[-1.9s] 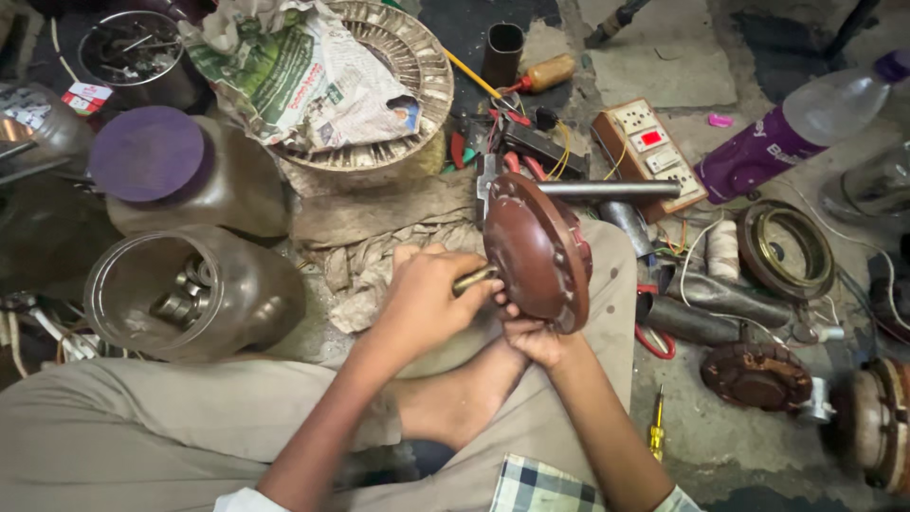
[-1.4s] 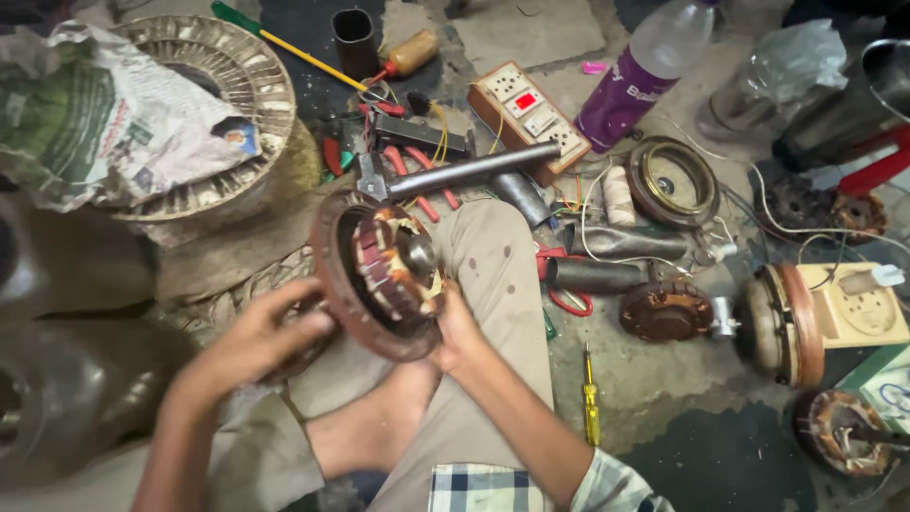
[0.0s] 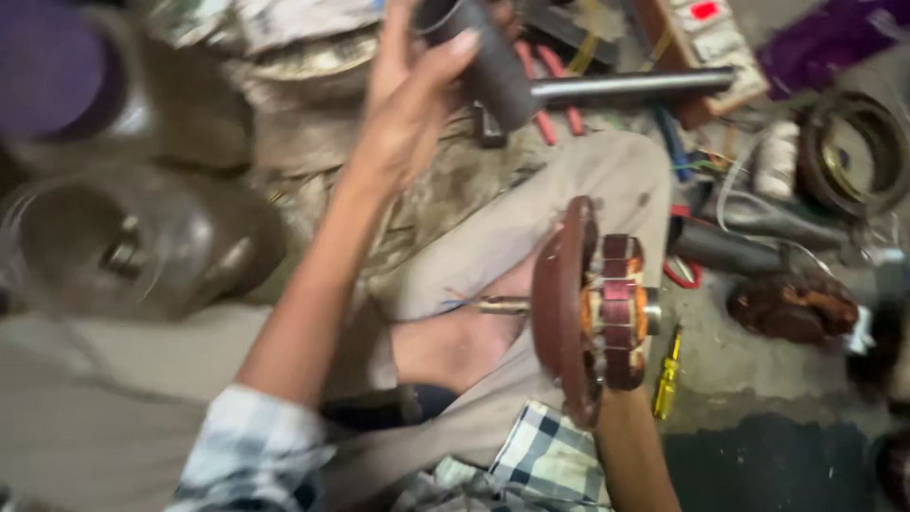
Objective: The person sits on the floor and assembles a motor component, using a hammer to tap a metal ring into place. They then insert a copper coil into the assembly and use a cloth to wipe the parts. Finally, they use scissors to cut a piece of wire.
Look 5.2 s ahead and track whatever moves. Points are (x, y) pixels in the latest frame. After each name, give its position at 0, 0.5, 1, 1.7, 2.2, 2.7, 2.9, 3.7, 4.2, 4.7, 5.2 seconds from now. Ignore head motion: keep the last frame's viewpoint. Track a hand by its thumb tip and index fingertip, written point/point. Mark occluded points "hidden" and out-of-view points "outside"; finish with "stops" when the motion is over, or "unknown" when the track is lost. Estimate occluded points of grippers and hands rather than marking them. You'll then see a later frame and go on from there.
brown fan motor housing with copper stator: (590, 310) (558, 314) (576, 313) (611, 282) (614, 282) (560, 316) (534, 255) (404, 198) (395, 196) (377, 223) (380, 214)
short steel pipe: (481, 60) (407, 302) (463, 329) (540, 306) (545, 303) (505, 313) (477, 260) hidden hidden hidden hidden
steel-handled hammer: (590, 90) (590, 90) (590, 90) (590, 90) (590, 90) (590, 90) (590, 90) (590, 90) (590, 90) (607, 110) (598, 5)
left hand: (462, 49)/outside (377, 354)/(390, 304) (422, 391)/(433, 333) (502, 386)/(484, 312) (505, 377)/(494, 317) (480, 390)/(472, 314) (442, 318)/(441, 276) (411, 226)/(403, 190) (299, 190)/(323, 179) (299, 222)/(324, 204) (299, 214)/(321, 195)
right hand: (529, 287)/(533, 252) (513, 280)/(528, 238) (517, 303)/(527, 259) (557, 286)/(540, 266) (571, 285)/(551, 266) (577, 246)/(555, 230) (576, 239)/(555, 225) (456, 177)/(445, 168) (464, 170)/(456, 152) (520, 139)/(528, 95) (549, 73)/(571, 20)

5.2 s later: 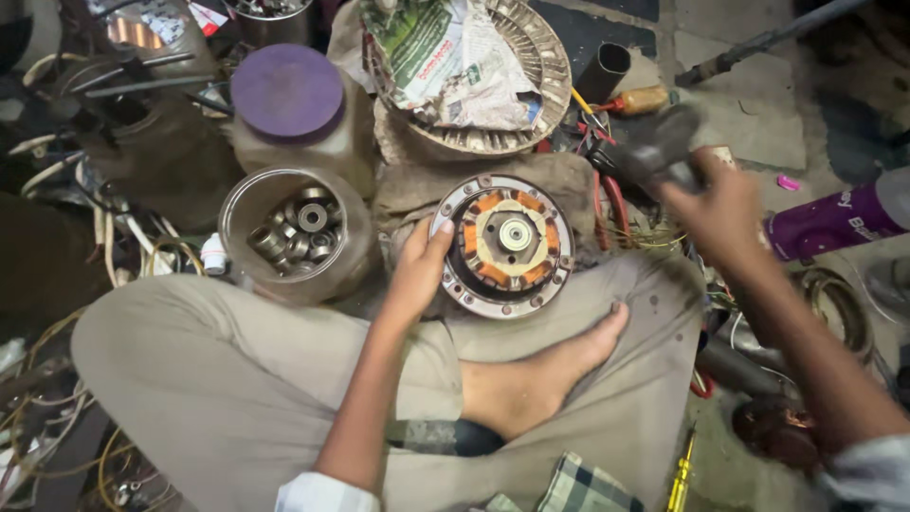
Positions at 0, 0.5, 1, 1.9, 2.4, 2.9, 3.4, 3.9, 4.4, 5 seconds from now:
brown fan motor housing with copper stator: (502, 246) (502, 253) (504, 247) (494, 241) (500, 239) (499, 235) (499, 233) (497, 235) (464, 266) (630, 404)
steel-handled hammer: (675, 159) (649, 304) (608, 284) (586, 301) (609, 293) (625, 293) (591, 301) (773, 446) hidden hidden
left hand: (445, 226)/(455, 220) (445, 224)/(454, 215) (444, 223)/(455, 218) (444, 217)/(451, 213) (452, 222)/(452, 217) (451, 221)/(451, 215) (452, 218)/(454, 214) (432, 216)/(446, 215) (367, 239)/(411, 218) (560, 354)/(572, 334)
right hand: (662, 185)/(684, 158) (601, 225)/(573, 257) (567, 214)/(551, 235) (537, 229)/(531, 249) (561, 216)/(549, 240) (579, 196)/(557, 231) (567, 215)/(560, 233) (738, 393)/(729, 412) outside (734, 448)/(677, 429)

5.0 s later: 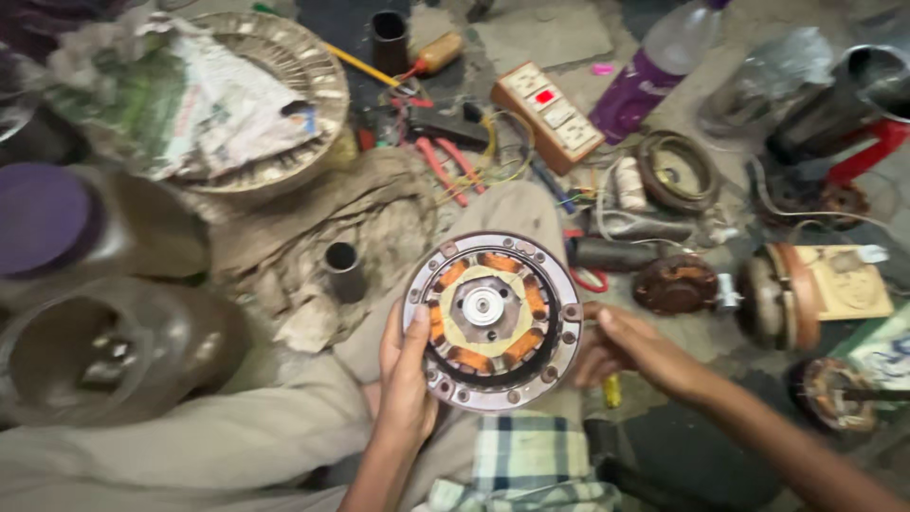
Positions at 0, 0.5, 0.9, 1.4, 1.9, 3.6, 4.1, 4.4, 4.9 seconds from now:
brass-coloured metal ring: (678, 171) (678, 171) (678, 171) (676, 163) hidden (244, 259) (215, 248) (235, 257) (235, 268)
dirty beige cloth rag: (320, 235) (320, 235) (320, 235) (320, 235) (320, 235) hidden (341, 208) (304, 214) (273, 236)
left hand: (420, 308)/(431, 285) (437, 309)/(418, 298) (375, 318)/(374, 336) (356, 317)/(368, 334) (408, 304)/(422, 291) (210, 233)/(203, 206) (206, 232)/(194, 206) (204, 237)/(206, 209) (214, 241)/(210, 215)
right hand: (606, 308)/(569, 315) (662, 247)/(656, 248) (659, 192)/(671, 177) (676, 172)/(686, 156) unknown

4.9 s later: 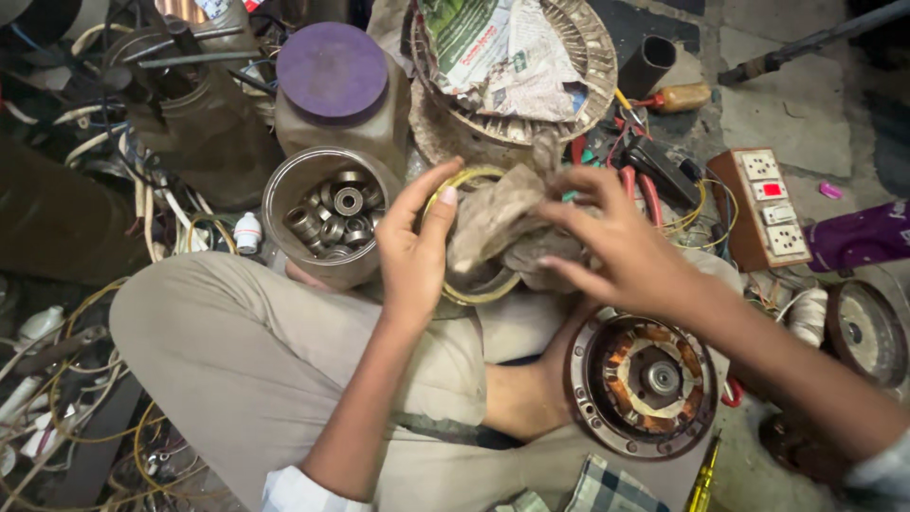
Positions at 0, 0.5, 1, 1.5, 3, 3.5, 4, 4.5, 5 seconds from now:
brass-coloured metal ring: (473, 235) (475, 244) (494, 262) (495, 234) (490, 241) (591, 214) (525, 232) (573, 214) (512, 235)
dirty beige cloth rag: (515, 220) (532, 204) (572, 242) (498, 329) (466, 296) (517, 287) (497, 287) (511, 297) (503, 289)
left hand: (449, 192)/(455, 165) (451, 201)/(455, 178) (482, 224)/(486, 200) (472, 222)/(481, 195) (506, 242)/(511, 238) (603, 198)/(588, 178) (551, 221)/(551, 216) (570, 216)/(581, 191) (559, 219)/(546, 213)
right hand: (549, 263)/(543, 211) (537, 286)/(499, 238) (528, 311)/(517, 287) (470, 270)/(452, 261) (484, 244)/(473, 235) (567, 224)/(565, 207) (530, 232)/(514, 219) (569, 222)/(557, 206) (533, 228)/(521, 215)

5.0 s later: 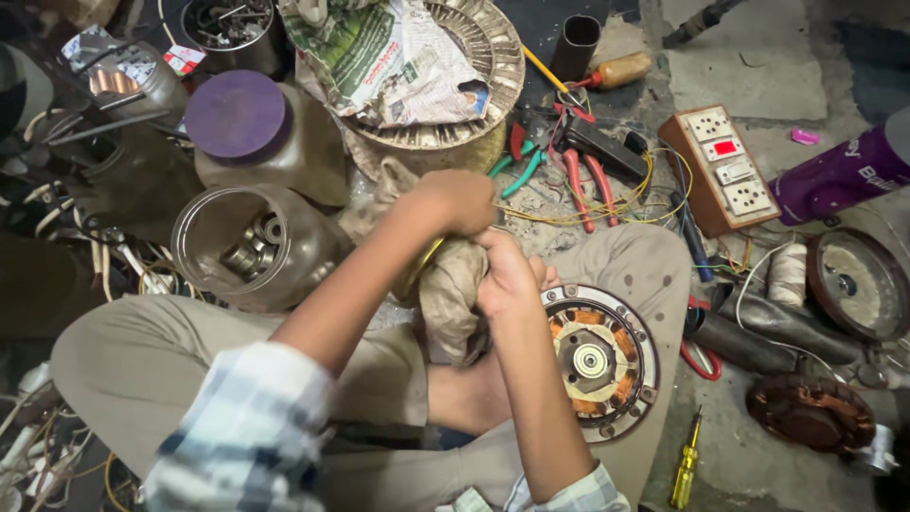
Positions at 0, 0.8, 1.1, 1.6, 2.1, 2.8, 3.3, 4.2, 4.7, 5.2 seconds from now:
brass-coloured metal ring: (448, 239) (472, 216) (445, 222) (426, 220) (414, 224) (417, 234) (430, 249) (429, 256) stops
dirty beige cloth rag: (452, 292) (456, 264) (441, 266) (447, 281) (520, 226) (544, 202) stops
left hand: (485, 214)/(477, 211) (401, 270)/(386, 232) (408, 259)/(393, 232) (385, 231)/(375, 212) (365, 225)/(361, 220) (379, 243)/(404, 263) (392, 256)/(414, 279) (392, 263)/(413, 291) stops
right hand: (465, 228)/(455, 218) (492, 216)/(477, 205) (472, 224)/(461, 213) (467, 239)/(455, 226) (556, 186)/(606, 152) (398, 319)/(422, 167) (406, 323)/(460, 168) (409, 325)/(459, 173) (410, 327)/(452, 177) (411, 328)/(453, 179)

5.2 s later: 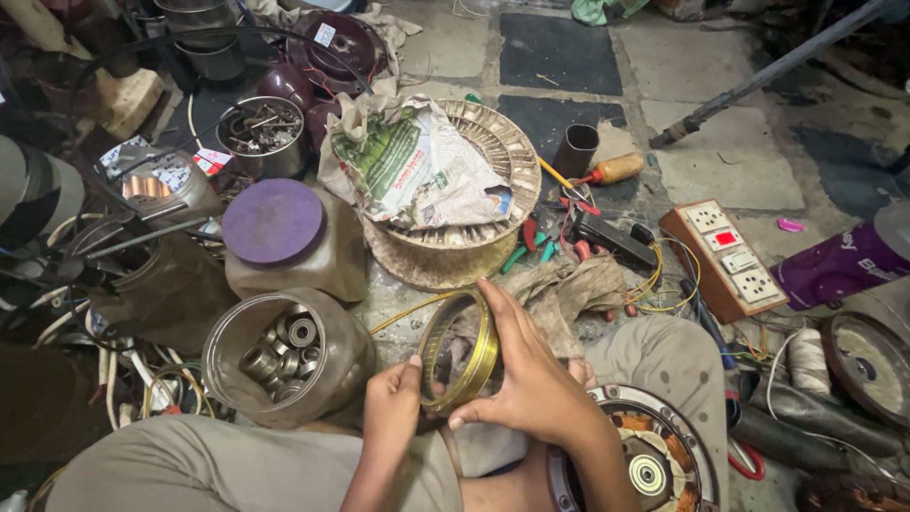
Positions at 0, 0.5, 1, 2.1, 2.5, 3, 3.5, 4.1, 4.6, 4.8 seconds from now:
brass-coloured metal ring: (458, 351) (458, 350) (454, 333) (471, 338) (539, 377) (629, 457) (623, 455) (618, 457) stops
left hand: (415, 357)/(437, 385) (413, 357)/(436, 384) (401, 343)/(421, 350) (398, 355)/(383, 325) (495, 461)/(449, 364) outside/(554, 389) outside/(562, 397) outside/(558, 396) stops
right hand: (452, 427)/(485, 279) (451, 426)/(485, 278) (452, 406)/(482, 272) (495, 398)/(501, 287) (596, 469)/(567, 295) outside/(663, 390) outside/(650, 403) outside/(644, 405) outside/(641, 398) outside/(639, 399)

